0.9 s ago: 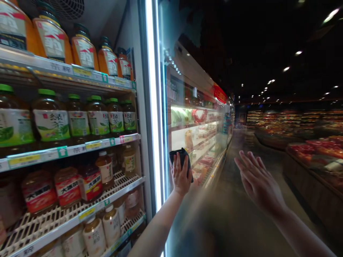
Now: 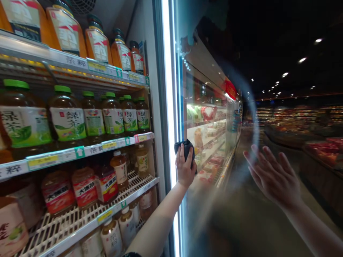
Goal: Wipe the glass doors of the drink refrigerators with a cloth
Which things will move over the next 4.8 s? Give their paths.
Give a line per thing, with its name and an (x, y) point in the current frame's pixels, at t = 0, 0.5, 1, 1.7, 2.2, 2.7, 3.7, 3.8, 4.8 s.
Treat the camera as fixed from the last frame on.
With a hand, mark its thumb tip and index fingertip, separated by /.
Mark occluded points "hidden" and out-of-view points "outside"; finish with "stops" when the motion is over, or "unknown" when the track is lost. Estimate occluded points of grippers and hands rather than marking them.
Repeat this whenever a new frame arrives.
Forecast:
dark cleaning cloth: (185, 154) (175, 124) (179, 178) (188, 165) (188, 158) (199, 161) (251, 167) (275, 170) outside
left hand: (190, 158)/(191, 146) (184, 133)/(184, 121) (185, 184)/(186, 173) (196, 174)/(193, 162) (197, 169)/(194, 157) (209, 172)/(208, 160) (266, 186)/(271, 172) (291, 193)/(299, 178) outside
right hand: (250, 168)/(247, 153) (249, 168)/(248, 153) (250, 168)/(247, 154) (250, 167)/(246, 153) (250, 166)/(246, 152) (251, 165)/(247, 152) outside outside outside

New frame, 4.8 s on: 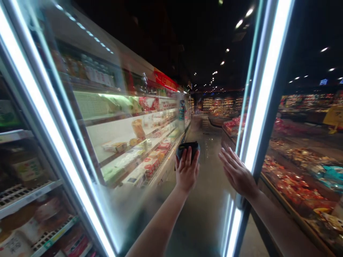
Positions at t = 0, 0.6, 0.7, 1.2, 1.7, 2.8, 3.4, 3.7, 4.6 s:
dark cleaning cloth: (188, 153) (219, 175) (220, 179) (229, 174) (229, 176) (199, 179) (182, 193) (161, 187) (122, 195)
left hand: (196, 167)/(198, 155) (222, 185)/(230, 178) (224, 189)/(234, 184) (232, 184)/(240, 177) (234, 185)/(240, 176) (208, 193)/(210, 182) (187, 202)/(189, 189) (170, 198)/(169, 185) (131, 204)/(125, 191)
right hand: (225, 167)/(220, 154) (246, 175)/(242, 160) (250, 175)/(245, 160) (265, 181)/(258, 167) (266, 183)/(259, 171) (241, 190)/(237, 180) (219, 199)/(212, 190) (207, 198)/(200, 188) (155, 208)/(146, 197)

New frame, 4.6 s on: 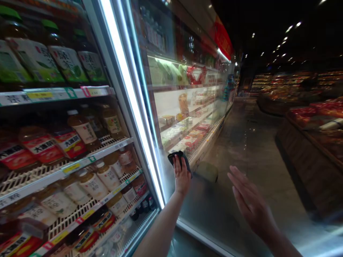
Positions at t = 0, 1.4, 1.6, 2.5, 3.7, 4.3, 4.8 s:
dark cleaning cloth: (180, 161) (160, 160) (162, 150) (166, 173) (207, 189) (220, 192) (258, 200)
left hand: (186, 171)/(184, 158) (148, 170)/(144, 163) (151, 170)/(148, 165) (156, 174)/(152, 167) (178, 183)/(177, 177) (197, 188)/(200, 185) (214, 195)/(220, 192)
right hand: (235, 189)/(228, 174) (156, 168)/(151, 162) (157, 161)/(153, 157) (163, 176)/(155, 173) (196, 185)/(193, 180) (213, 190)/(209, 185) (245, 198)/(247, 192)

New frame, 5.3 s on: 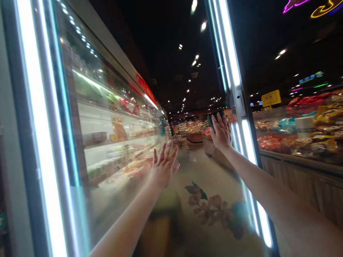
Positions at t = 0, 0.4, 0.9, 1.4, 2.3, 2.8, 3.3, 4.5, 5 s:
dark cleaning cloth: (217, 122) (230, 112) (233, 116) (222, 136) (200, 143) (180, 152) (167, 162) (140, 177) (116, 185)
left hand: (177, 163)/(177, 147) (176, 162)/(178, 146) (176, 162)/(178, 146) (177, 162)/(178, 146) (158, 172)/(160, 155) (145, 179)/(146, 162) (138, 187)/(135, 168) unknown
right hand: (210, 131)/(211, 118) (224, 123)/(224, 111) (230, 125)/(230, 113) (219, 144)/(218, 133) (195, 152)/(194, 139) (177, 161)/(171, 150) (164, 171)/(155, 162) (133, 191)/(117, 187) (108, 202)/(90, 199)

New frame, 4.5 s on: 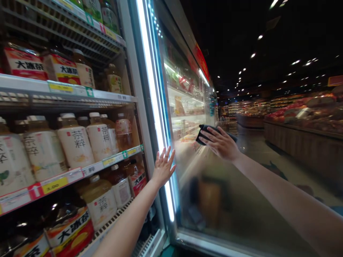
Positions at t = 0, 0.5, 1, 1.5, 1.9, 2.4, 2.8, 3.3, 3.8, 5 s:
dark cleaning cloth: (213, 136) (194, 138) (181, 135) (180, 162) (181, 166) (188, 163) (197, 169) (214, 169) (229, 168) (305, 165)
right hand: (207, 146)/(197, 139) (188, 149)/(179, 143) (176, 145)/(169, 139) (176, 170)/(168, 167) (178, 172)/(169, 170) (187, 171)/(177, 168) (195, 175)/(185, 172) (212, 176)/(201, 172) (227, 176)/(217, 169) (287, 169)/(294, 155)

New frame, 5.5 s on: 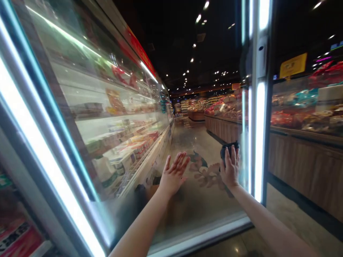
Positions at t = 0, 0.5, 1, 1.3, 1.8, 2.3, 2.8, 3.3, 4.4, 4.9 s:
dark cleaning cloth: (230, 153) (245, 137) (247, 158) (246, 154) (238, 157) (223, 163) (212, 167) (202, 172) (182, 193) (163, 200)
right hand: (223, 157)/(227, 145) (239, 141)/(244, 129) (247, 166)/(246, 154) (242, 164)/(244, 152) (232, 167)/(235, 156) (220, 171)/(222, 161) (210, 176)/(208, 165) (201, 180)/(195, 170) (180, 200)/(166, 198) (162, 206)/(146, 206)

